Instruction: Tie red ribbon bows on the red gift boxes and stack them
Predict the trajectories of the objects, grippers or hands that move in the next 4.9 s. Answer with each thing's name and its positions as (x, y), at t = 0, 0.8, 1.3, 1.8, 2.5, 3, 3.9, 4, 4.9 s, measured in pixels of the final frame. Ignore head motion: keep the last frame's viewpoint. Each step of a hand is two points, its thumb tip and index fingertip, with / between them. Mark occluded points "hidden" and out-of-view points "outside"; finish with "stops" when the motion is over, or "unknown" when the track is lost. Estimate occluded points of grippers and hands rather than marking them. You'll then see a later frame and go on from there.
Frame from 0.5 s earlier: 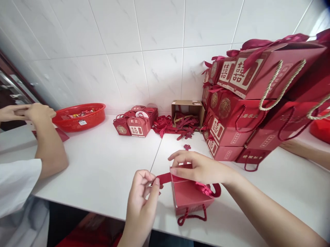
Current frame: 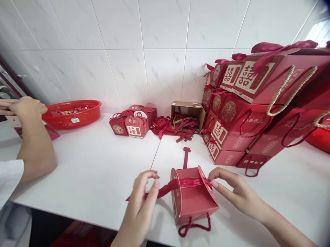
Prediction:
red gift box with rope handles: (193, 197) (199, 202) (199, 204) (194, 194) (193, 189) (194, 189) (196, 190) stops
red satin ribbon: (185, 183) (198, 195) (196, 199) (192, 188) (192, 184) (193, 185) (192, 187) stops
left hand: (155, 180)/(158, 181) (181, 184)/(168, 198) (177, 193)/(158, 203) (173, 181)/(166, 192) (172, 177)/(167, 190) (184, 185)/(176, 193) (189, 188)/(184, 192) (189, 188)/(185, 192) (183, 184)/(170, 197)
right hand: (212, 182)/(210, 184) (221, 198)/(238, 206) (222, 195)/(240, 202) (214, 183)/(225, 195) (212, 181)/(222, 195) (211, 186)/(216, 201) (204, 203)/(201, 164) (206, 204)/(201, 165) (215, 186)/(229, 197)

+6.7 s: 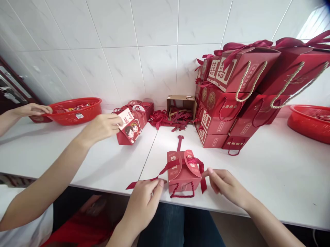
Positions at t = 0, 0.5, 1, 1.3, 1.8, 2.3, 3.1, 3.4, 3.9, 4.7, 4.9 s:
red satin ribbon: (183, 163) (181, 161) (181, 155) (184, 155) (186, 154) (186, 132) (183, 140) (181, 159) (178, 160) (179, 161) (180, 164)
left hand: (163, 181)/(164, 192) (138, 156)/(145, 151) (153, 122)/(156, 129) (164, 104)/(168, 102) (163, 99)/(172, 102) (185, 130)/(187, 136) (150, 136)/(150, 130) (126, 164)/(130, 162) (168, 159)/(164, 158) (173, 163)/(164, 161) (173, 167)/(161, 171)
right hand: (207, 169)/(211, 186) (217, 153)/(212, 152) (215, 123)/(213, 123) (208, 106)/(206, 109) (211, 96)/(207, 102) (192, 136)/(181, 129) (226, 137)/(219, 132) (245, 154)/(242, 153) (202, 152)/(196, 150) (187, 162)/(183, 150) (194, 161)/(200, 158)

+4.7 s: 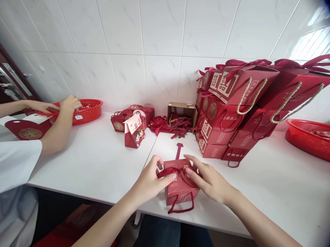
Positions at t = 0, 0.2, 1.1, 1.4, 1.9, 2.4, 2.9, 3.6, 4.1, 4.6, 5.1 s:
red gift box with rope handles: (180, 182) (182, 184) (184, 189) (180, 191) (176, 193) (175, 192) (174, 192) (174, 191) (177, 192) (249, 109) (223, 114)
red satin ribbon: (179, 171) (181, 174) (181, 175) (180, 173) (178, 175) (176, 178) (175, 180) (173, 181) (176, 180) (284, 93) (233, 99)
left hand: (173, 173)/(164, 170) (173, 177)/(160, 181) (170, 179)/(181, 179) (171, 180)/(181, 176) (173, 178)/(182, 183) (167, 179)/(168, 184) (161, 179)/(159, 180) (158, 174)/(153, 177) (160, 177)/(158, 174) (159, 179)/(155, 169) (158, 178)/(152, 168)
right hand: (187, 173)/(184, 160) (195, 172)/(201, 169) (177, 181)/(178, 182) (183, 181)/(182, 181) (184, 187)/(183, 186) (189, 182)/(192, 183) (193, 185)/(197, 186) (193, 186)/(197, 189) (179, 223)/(181, 171) (251, 116)/(280, 86) (229, 114)/(240, 95)

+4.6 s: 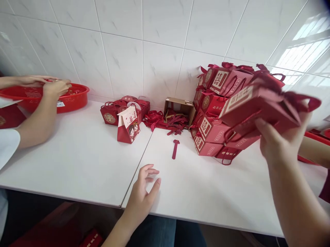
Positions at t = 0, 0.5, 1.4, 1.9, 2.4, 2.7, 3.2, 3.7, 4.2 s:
red gift box with rope handles: (260, 110) (225, 114) (225, 117) stops
red satin ribbon: (291, 97) (235, 99) stops
red strap handle with flower-shaped end: (175, 148) (175, 148) (175, 148) (177, 142) (170, 159) (157, 179) (150, 200) (163, 207) (184, 180)
small gift box with cartoon couple: (128, 126) (128, 126) (128, 126) (128, 126) (128, 126) (128, 126) (128, 126) (128, 126) (137, 132)
left hand: (157, 177)/(151, 167) (156, 176)/(149, 166) (156, 177)/(150, 167) (155, 177)/(150, 168) (149, 172)/(148, 166) (147, 176)/(154, 171) (143, 198)/(151, 196) (144, 184)/(148, 179) (135, 125)/(131, 115)
right hand: (259, 117)/(291, 89) (231, 113)/(242, 96) (203, 148)/(201, 143) (172, 140)/(173, 138) (161, 153)/(159, 153) (156, 175)/(154, 175) (150, 197)/(148, 200) (164, 200)/(162, 202) (185, 169)/(183, 168)

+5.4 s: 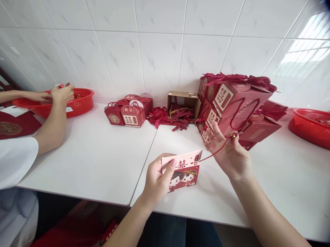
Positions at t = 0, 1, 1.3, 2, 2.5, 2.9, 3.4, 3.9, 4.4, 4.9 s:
red strap handle with flower-shaped end: (217, 151) (184, 164) (183, 169) (185, 166) (185, 168) (172, 174) (157, 193) (166, 204) (161, 204) (167, 210)
small gift box with cartoon couple: (181, 171) (182, 172) (183, 176) (185, 178) (181, 177) (184, 180) (164, 214) (172, 189) (166, 189) (169, 189)
left hand: (176, 160)/(179, 160) (177, 162)/(183, 158) (175, 165)/(185, 161) (193, 183)/(179, 167) (173, 170)/(167, 160) (163, 180)/(159, 190) (151, 182)/(151, 176) (168, 192)/(183, 188) (169, 193)/(180, 186) (171, 202)/(181, 196)
right hand: (232, 134)/(228, 133) (186, 164)/(181, 163) (190, 166)/(182, 169) (190, 164)/(192, 158) (187, 166)/(195, 165) (191, 164)/(198, 161) (180, 203)/(178, 198) (181, 195)/(180, 197) (178, 196)/(177, 201) (185, 197)/(182, 197)

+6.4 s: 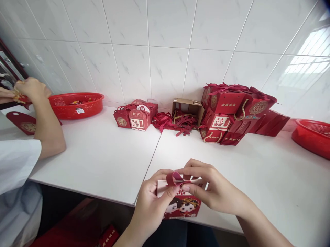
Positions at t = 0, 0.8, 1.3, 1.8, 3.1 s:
red strap handle with flower-shaped end: (176, 180) (185, 177) (239, 138) (239, 138) hidden
small gift box with cartoon couple: (181, 199) (193, 194) (232, 151) stops
left hand: (179, 183)/(183, 179) (187, 180)/(188, 182) (193, 190)/(187, 168) (195, 192)/(191, 173) (180, 170)/(177, 161)
right hand: (185, 187)/(175, 177) (197, 193)/(197, 168) (230, 176)/(250, 166) (221, 186)/(215, 177) (178, 139)/(180, 129)

